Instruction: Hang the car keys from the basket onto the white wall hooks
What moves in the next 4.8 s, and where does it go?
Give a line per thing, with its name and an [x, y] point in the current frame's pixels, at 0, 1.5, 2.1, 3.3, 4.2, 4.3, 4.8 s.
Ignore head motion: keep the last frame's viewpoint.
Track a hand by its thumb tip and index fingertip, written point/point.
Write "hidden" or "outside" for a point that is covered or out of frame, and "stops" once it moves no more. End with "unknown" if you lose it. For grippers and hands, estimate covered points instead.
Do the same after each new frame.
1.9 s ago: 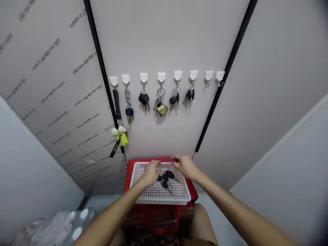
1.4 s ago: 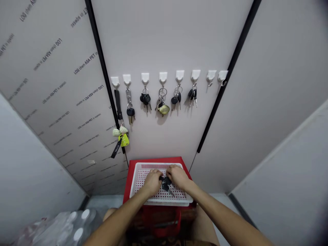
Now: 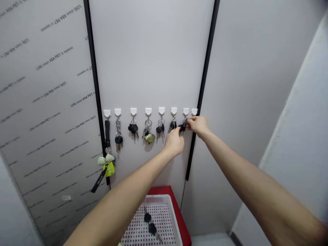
black keys with metal belt clip: [119, 137] [119, 137] [119, 137] [119, 137] [123, 123] [124, 122] [112, 125]
bunch of black-headed keys: [133, 128] [133, 128] [133, 128] [133, 128] [132, 124] [131, 118] [123, 121]
key bunch with brass-colored fob: [149, 135] [149, 135] [149, 135] [149, 135] [146, 130] [148, 122] [152, 122]
pair of black car keys: [151, 224] [187, 180] [202, 129] [191, 125] stops
left hand: [181, 138]/[182, 129] [190, 181]/[188, 184] [202, 136]/[199, 130] [139, 142]/[125, 113] [132, 127]/[128, 125] [131, 122]/[128, 122] [118, 121]/[114, 120]
right hand: [188, 120]/[185, 121] [182, 172]/[180, 172] [201, 121]/[198, 121] [142, 139]/[160, 109] [145, 124]/[146, 128] [146, 116]/[147, 121] [153, 114]/[154, 119]

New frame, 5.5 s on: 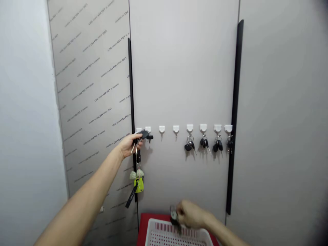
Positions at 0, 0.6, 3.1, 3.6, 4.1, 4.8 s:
black lanyard keychain with green charms: [138, 174] [138, 174] hidden hidden outside [150, 240]
black keys with metal belt clip: [138, 139] [166, 228] hidden hidden hidden hidden
bunch of black-headed keys: [147, 135] [172, 232] hidden hidden hidden hidden
key bunch with brass-colored fob: [175, 217] [188, 245] stops
small bunch of black car keys: [218, 146] [218, 146] [232, 137] [215, 127] hidden hidden
pair of black car keys: [230, 145] [230, 145] [233, 142] [223, 128] hidden hidden
left hand: [143, 137]/[142, 138] [168, 235]/[170, 230] unknown
right hand: [183, 218]/[184, 226] [188, 146]/[190, 142] [234, 140]/[232, 142] [225, 131]/[217, 129] unknown

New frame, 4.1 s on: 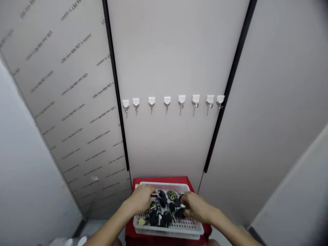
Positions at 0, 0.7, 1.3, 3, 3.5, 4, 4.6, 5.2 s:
black lanyard keychain with green charms: [153, 202] [139, 198] [139, 198] [118, 157] [116, 153] [123, 146] [127, 143] [127, 143]
left hand: [150, 196]/[157, 195] [155, 126]/[160, 145] [149, 127]/[154, 146] unknown

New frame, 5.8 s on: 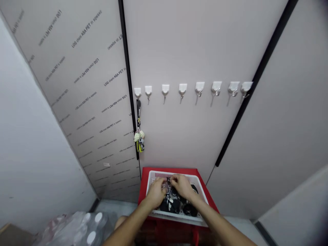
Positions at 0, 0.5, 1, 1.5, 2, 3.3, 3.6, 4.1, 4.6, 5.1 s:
black keys with metal belt clip: hidden hidden hidden hidden hidden hidden [169, 190] [164, 171] [166, 146] [165, 114]
black keys on linked rings: [168, 184] [163, 158] [159, 148] [156, 152] [149, 122] [149, 113] stops
left hand: [165, 188]/[167, 181] [156, 159]/[157, 157] [152, 148]/[154, 144] [153, 143]/[155, 144] [148, 109]/[148, 109] [163, 206]/[166, 198] [170, 189]/[172, 186] [163, 163]/[163, 167] [168, 136]/[171, 144] [163, 107]/[165, 111]
right hand: [172, 180]/[171, 183] [164, 154]/[165, 158] [158, 141]/[159, 145] [157, 140]/[157, 144] [149, 110]/[149, 114] [172, 200]/[166, 198] [171, 183]/[169, 184] [167, 177]/[168, 182] [169, 130]/[172, 134] [165, 99]/[165, 100]

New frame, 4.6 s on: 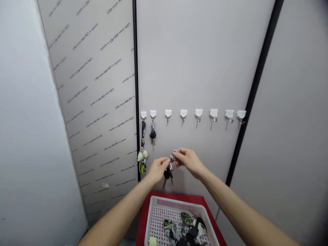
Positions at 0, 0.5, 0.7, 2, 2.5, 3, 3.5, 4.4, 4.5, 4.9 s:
black keys with metal belt clip: [169, 169] [167, 136] [167, 137] stops
key bunch with brass-colored fob: [187, 219] [187, 219] [187, 219] [182, 215] [182, 168] [183, 133] [183, 137] stops
black and silver key bunch: hidden hidden hidden hidden hidden hidden hidden [194, 212] [191, 212] [179, 201]
left hand: [171, 159]/[173, 167] [166, 130]/[168, 133] [167, 139]/[166, 137] [175, 213]/[180, 204] [180, 165]/[179, 158] [181, 137]/[181, 127] [178, 220]/[181, 212] [185, 228]/[185, 215] [189, 226]/[189, 212] [183, 203]/[183, 203]
right hand: [172, 153]/[174, 157] [168, 123]/[168, 123] [171, 134]/[171, 132] [181, 201]/[182, 204] [185, 153]/[186, 156] [185, 122]/[185, 123] [195, 211]/[190, 211] [195, 211]/[196, 213] [192, 209]/[193, 211] [187, 209]/[184, 205]

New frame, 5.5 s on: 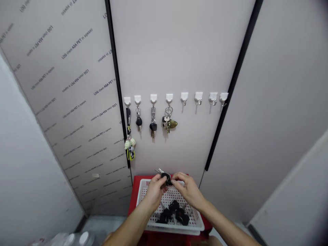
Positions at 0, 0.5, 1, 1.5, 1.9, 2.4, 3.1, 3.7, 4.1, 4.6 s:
black and silver key bunch: [166, 177] [168, 183] [171, 179] [184, 149] [184, 109] [185, 113] stops
left hand: [167, 178]/[166, 178] [167, 182]/[167, 178] [166, 177]/[165, 173] [184, 147]/[183, 141] [184, 119]/[183, 107] [170, 177]/[171, 168] [162, 213]/[166, 201] [162, 215]/[164, 204] [159, 213]/[163, 204] [159, 193]/[161, 193]
right hand: [174, 182]/[172, 184] [172, 185]/[168, 183] [176, 175]/[178, 178] [185, 141]/[186, 144] [189, 101]/[188, 104] [187, 154]/[183, 151] [175, 206]/[169, 202] [173, 205]/[167, 205] [171, 211]/[165, 207] [170, 196]/[166, 189]

